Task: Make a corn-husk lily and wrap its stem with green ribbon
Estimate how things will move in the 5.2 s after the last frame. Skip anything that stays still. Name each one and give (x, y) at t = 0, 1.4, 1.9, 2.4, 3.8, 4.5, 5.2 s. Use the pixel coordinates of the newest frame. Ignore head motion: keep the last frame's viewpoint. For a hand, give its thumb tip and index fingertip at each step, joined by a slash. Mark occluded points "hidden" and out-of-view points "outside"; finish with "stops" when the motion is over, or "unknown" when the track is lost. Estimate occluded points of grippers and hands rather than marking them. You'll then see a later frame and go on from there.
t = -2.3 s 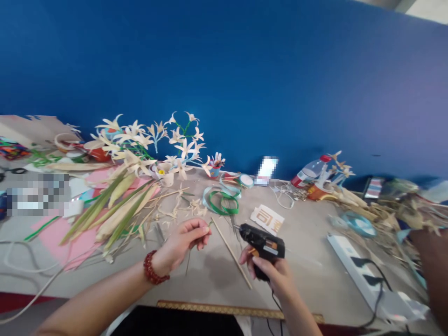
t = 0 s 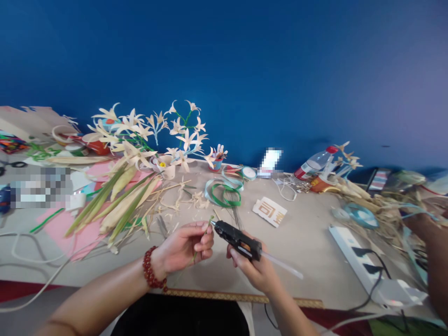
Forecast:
black hot glue gun: (239, 242) (240, 243) (253, 250) (277, 223) (272, 227) stops
thin green-tipped wire stem: (204, 233) (204, 233) (202, 238) (198, 229) (201, 227) (201, 222) (202, 223)
right hand: (234, 252)/(233, 257) (234, 252)/(233, 256) (237, 256)/(233, 254) (277, 230)/(282, 225) (218, 223)/(219, 228) (214, 217)/(215, 222) (214, 218)/(217, 223)

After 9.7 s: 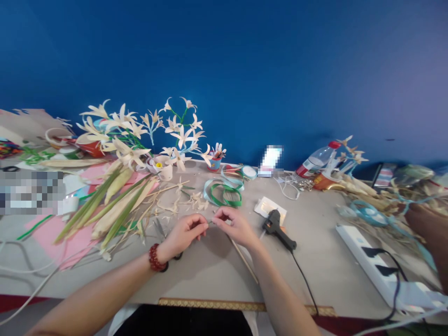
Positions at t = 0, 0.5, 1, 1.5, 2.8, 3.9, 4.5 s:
thin green-tipped wire stem: (202, 224) (203, 226) (190, 230) (183, 224) (190, 235) stops
left hand: (209, 225)/(206, 231) (208, 224)/(206, 230) (194, 225)/(191, 231) (186, 220)/(185, 226) (191, 232)/(190, 236) (194, 232)/(196, 235) (195, 231)/(196, 235)
right hand: (214, 219)/(217, 224) (217, 216)/(215, 220) (214, 209)/(211, 208) (209, 204)/(206, 205) (197, 236)/(199, 234) (200, 224)/(199, 227) (202, 225)/(201, 223)

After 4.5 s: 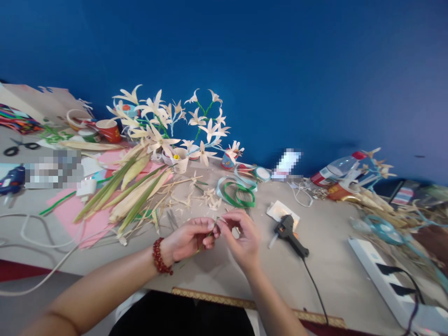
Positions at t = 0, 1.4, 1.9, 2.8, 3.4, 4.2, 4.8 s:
black hot glue gun: (289, 233) (289, 233) (289, 233) (289, 233) (289, 233) (289, 232) (297, 225)
thin green-tipped wire stem: (210, 231) (211, 231) (211, 231) (210, 232) (208, 226) (204, 222) (200, 220)
pale corn-husk petal: (220, 226) (220, 227) (220, 227) (220, 227) (224, 227) (219, 216) (214, 210)
left hand: (215, 227)/(215, 231) (215, 228)/(216, 233) (215, 227)/(216, 232) (214, 229)/(215, 233) (211, 225)/(215, 229) (207, 219)/(209, 222) (205, 213)/(204, 216)
right hand: (223, 222)/(223, 220) (222, 222)/(221, 223) (222, 223)/(221, 224) (222, 224)/(222, 221) (237, 224)/(235, 218) (293, 242)/(296, 231) (301, 235)/(298, 230)

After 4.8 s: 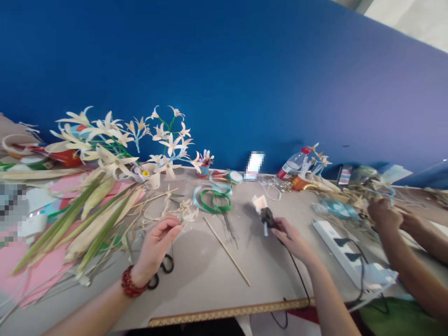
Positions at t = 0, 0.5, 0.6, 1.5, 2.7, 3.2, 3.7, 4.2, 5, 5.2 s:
black hot glue gun: (268, 219) (272, 225) (268, 228) (273, 237) (205, 245) (205, 245) (211, 245) (254, 225) (249, 231) (249, 231)
white printed cardboard card: (260, 204) (261, 210) (257, 211) (243, 216) stops
left hand: (178, 226)/(178, 230) (180, 227)/(180, 232) (181, 228)/(181, 233) (184, 228)/(182, 235) (184, 229)/(183, 237) (184, 229)/(182, 236) (183, 229)/(182, 236) (171, 220)/(171, 224) stops
right hand: (272, 228)/(270, 224) (277, 232)/(275, 229) (274, 234)/(272, 233) (265, 242)/(256, 241) (204, 254)/(205, 253) (204, 255)/(205, 253) (209, 252)/(210, 250) (258, 234)/(259, 225) (189, 217)/(187, 213) (190, 217)/(190, 217)

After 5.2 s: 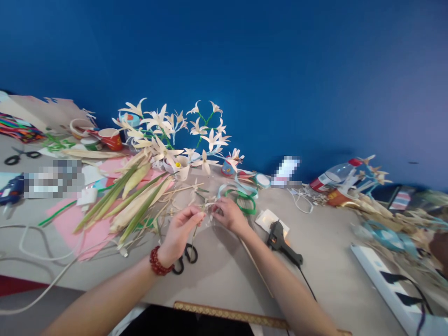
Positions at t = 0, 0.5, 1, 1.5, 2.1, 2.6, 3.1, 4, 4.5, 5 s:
thin green-tipped wire stem: (197, 225) (203, 228) (203, 229) (203, 228) (203, 228) (203, 229) (203, 229) (205, 229) (208, 232) (206, 238)
pale corn-husk petal: hidden hidden hidden hidden hidden hidden hidden hidden (223, 224) (214, 221)
pale corn-husk petal: (212, 211) (220, 222) (213, 217) (212, 217) (212, 217) (211, 217) (212, 216) (216, 218) (217, 236) (210, 219)
left hand: (203, 215)/(201, 220) (209, 220)/(207, 225) (209, 219)/(206, 225) (209, 219)/(206, 225) (209, 219)/(207, 225) (209, 220)/(207, 225) (209, 219)/(207, 224) (210, 221)/(208, 225) (210, 230)/(212, 231) (208, 224)/(205, 224)
right hand: (215, 214)/(215, 214) (230, 221)/(230, 220) (219, 215)/(215, 211) (216, 214)/(213, 211) (216, 212)/(212, 209) (215, 214)/(211, 210) (217, 216)/(212, 204) (221, 220)/(219, 202) (225, 240)/(221, 234) (208, 233)/(206, 233)

